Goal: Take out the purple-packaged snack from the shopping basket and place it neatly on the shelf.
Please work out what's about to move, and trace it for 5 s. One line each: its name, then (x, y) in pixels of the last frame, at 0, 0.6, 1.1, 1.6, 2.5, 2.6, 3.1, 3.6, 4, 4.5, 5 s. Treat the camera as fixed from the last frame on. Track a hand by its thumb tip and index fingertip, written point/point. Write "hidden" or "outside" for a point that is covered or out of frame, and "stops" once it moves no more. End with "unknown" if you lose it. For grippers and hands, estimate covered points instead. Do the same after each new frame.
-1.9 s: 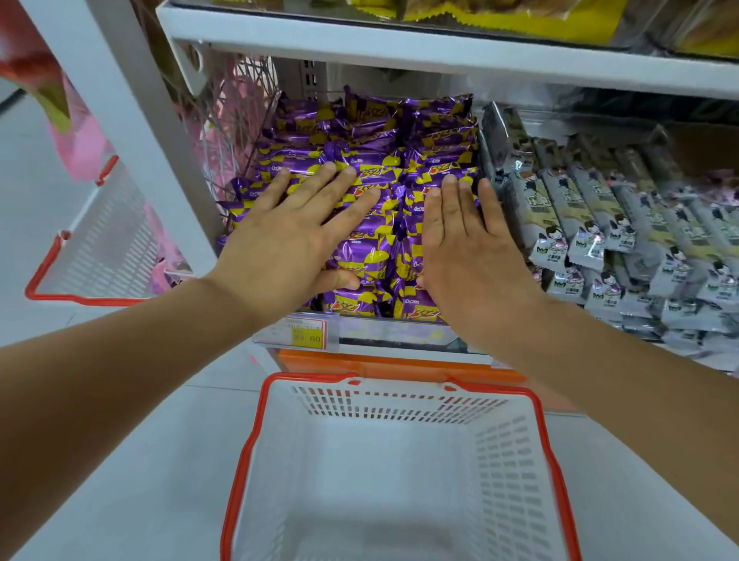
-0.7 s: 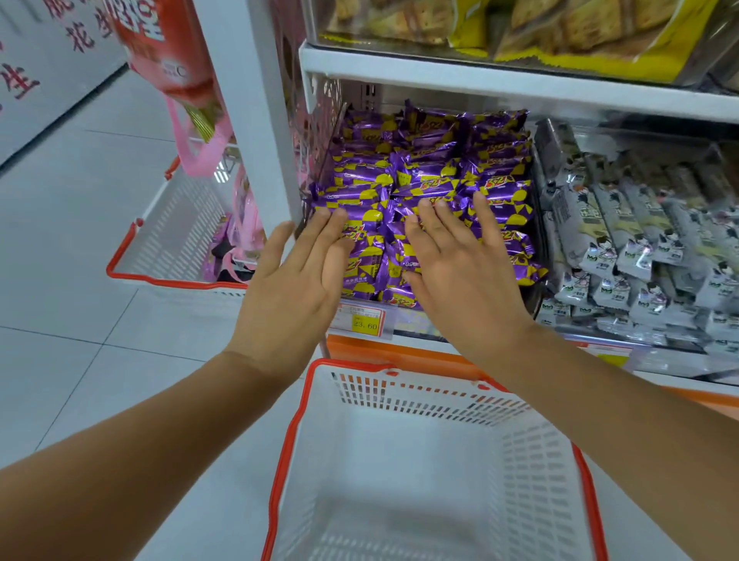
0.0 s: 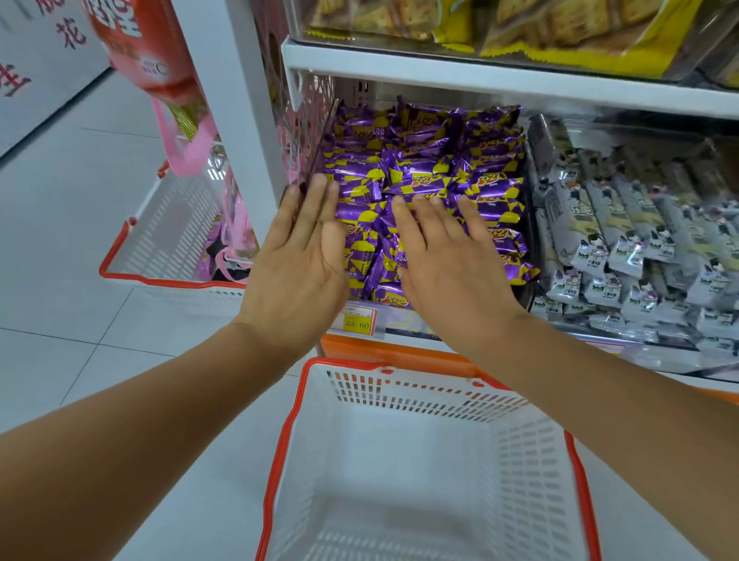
purple and yellow snack packet: hidden hidden hidden hidden (462, 298) (462, 298) (465, 324) (364, 458) stops
left hand: (333, 248)/(327, 202) (354, 239)/(358, 204) (347, 256)/(338, 195) (367, 256)/(343, 181) (396, 186)/(382, 155) (395, 180)/(383, 150) (419, 287)/(415, 203) (415, 271)/(419, 193) (416, 269)/(406, 188) (406, 264)/(409, 205) (356, 390)/(361, 342)
right hand: (412, 258)/(416, 203) (392, 264)/(416, 191) (387, 277)/(408, 198) (370, 257)/(393, 184) (466, 196)/(487, 171) (464, 195)/(484, 168) (476, 212)/(482, 167) (446, 249)/(472, 180) (457, 259)/(486, 183) (486, 248)/(476, 182) (443, 379)/(413, 337)

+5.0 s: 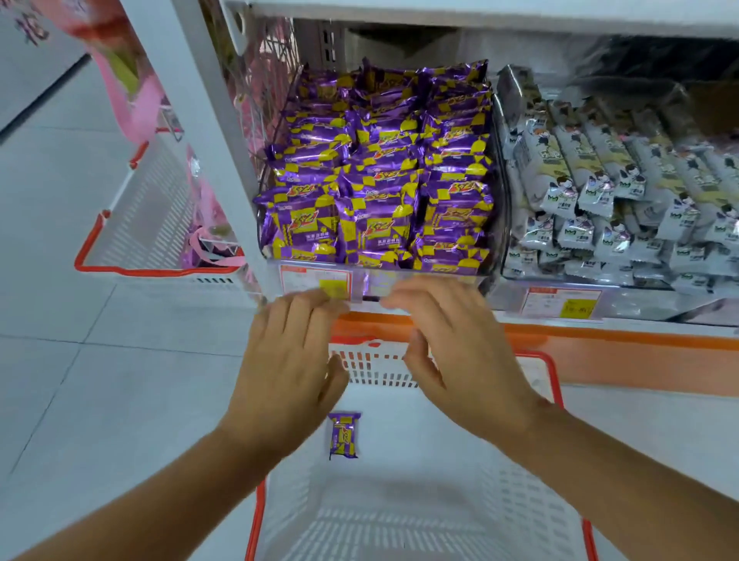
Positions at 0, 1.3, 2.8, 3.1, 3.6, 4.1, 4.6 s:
purple and yellow snack packet: (344, 435) (339, 445) (455, 205) (456, 200) hidden hidden hidden
left hand: (334, 355)/(336, 307) (297, 492)/(274, 435) (345, 259)/(380, 173) (367, 225)/(388, 153) (344, 239)/(384, 187) (356, 233)/(345, 155) (269, 217)/(269, 206)
right hand: (417, 334)/(385, 295) (347, 446)/(335, 443) (452, 236)/(454, 197) (479, 238)/(476, 209) (449, 220)/(451, 158) (426, 235)/(434, 158) (360, 242)/(370, 200)

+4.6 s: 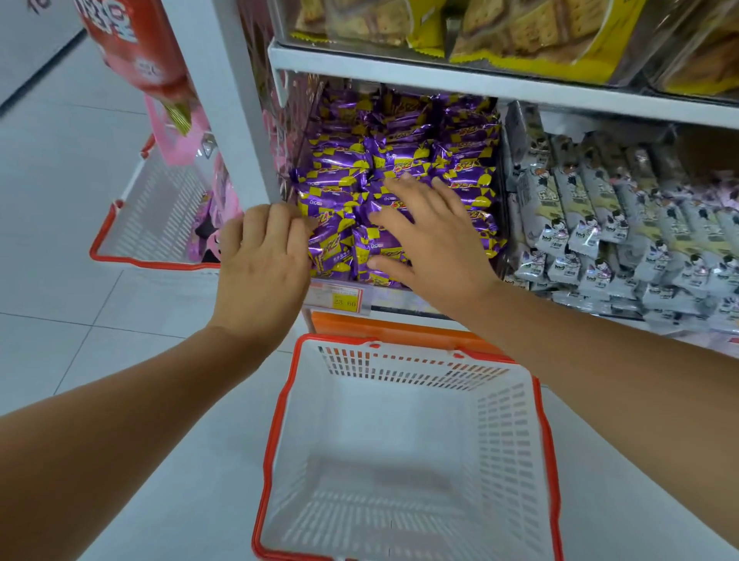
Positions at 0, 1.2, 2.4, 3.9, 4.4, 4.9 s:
left hand: (293, 238)/(292, 226) (377, 255)/(363, 188) (367, 265)/(393, 197) (621, 312)/(634, 207) (589, 294)/(599, 221) (645, 312)/(658, 222)
right hand: (373, 261)/(383, 222) (378, 251)/(388, 180) (432, 260)/(455, 165) (625, 312)/(661, 197) (610, 296)/(638, 228) (667, 303)/(680, 233)

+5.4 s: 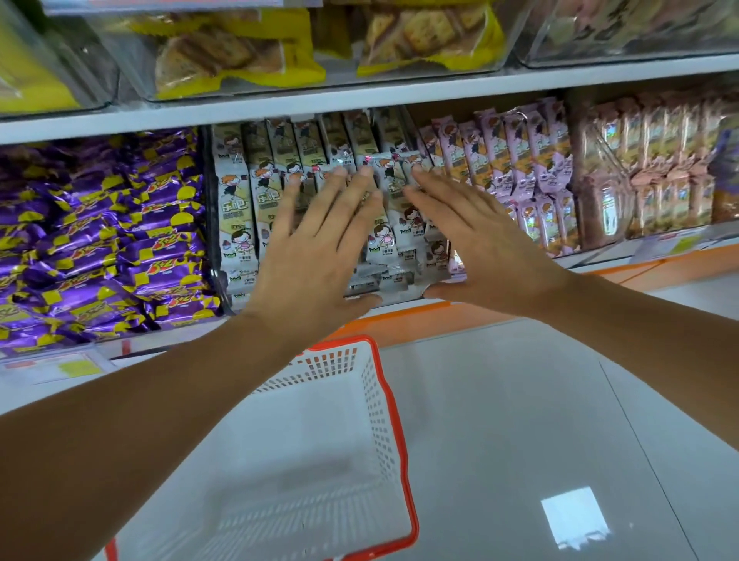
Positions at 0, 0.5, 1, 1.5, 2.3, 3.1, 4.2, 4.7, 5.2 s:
left hand: (380, 290)/(368, 185) (395, 269)/(383, 183) (385, 282)/(367, 184) (370, 274)/(358, 187) (298, 303)/(279, 202) (277, 297)/(261, 216) (234, 225)/(222, 174) (217, 205)/(209, 188) (215, 215)/(199, 184)
right hand: (420, 286)/(413, 184) (412, 269)/(410, 185) (400, 281)/(401, 158) (397, 270)/(392, 178) (321, 291)/(313, 185) (301, 292)/(300, 189) (361, 202)/(380, 144) (411, 196)/(425, 171) (418, 199)/(431, 162)

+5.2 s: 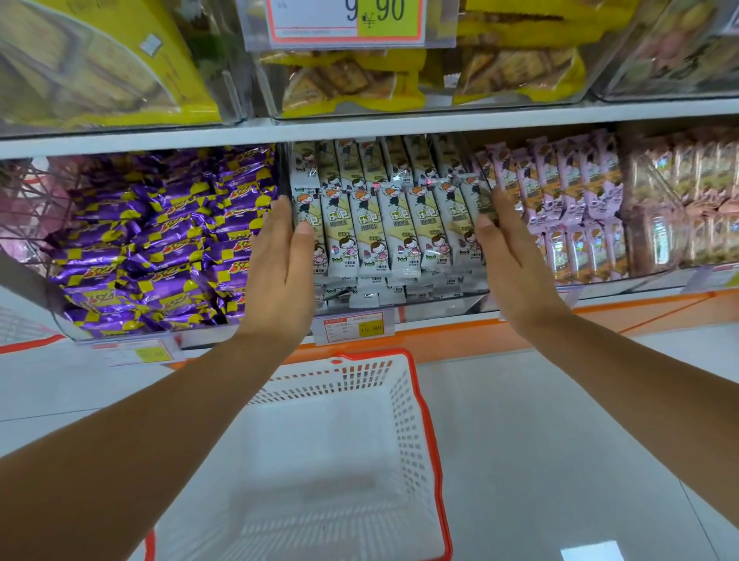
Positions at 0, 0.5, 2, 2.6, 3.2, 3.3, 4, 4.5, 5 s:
left hand: (301, 220)/(283, 192) (313, 232)/(289, 197) (311, 172)/(318, 153) (350, 278)/(356, 211) (365, 303)/(382, 216) (362, 301)/(377, 220) (429, 263)/(424, 219) (443, 268)/(422, 221) (450, 270)/(433, 209)
right hand: (481, 216)/(492, 183) (463, 219)/(475, 187) (332, 223)/(329, 178) (382, 273)/(374, 214) (440, 289)/(424, 205) (442, 291)/(427, 214) (433, 275)/(447, 206) (456, 262)/(445, 205) (478, 263)/(450, 204)

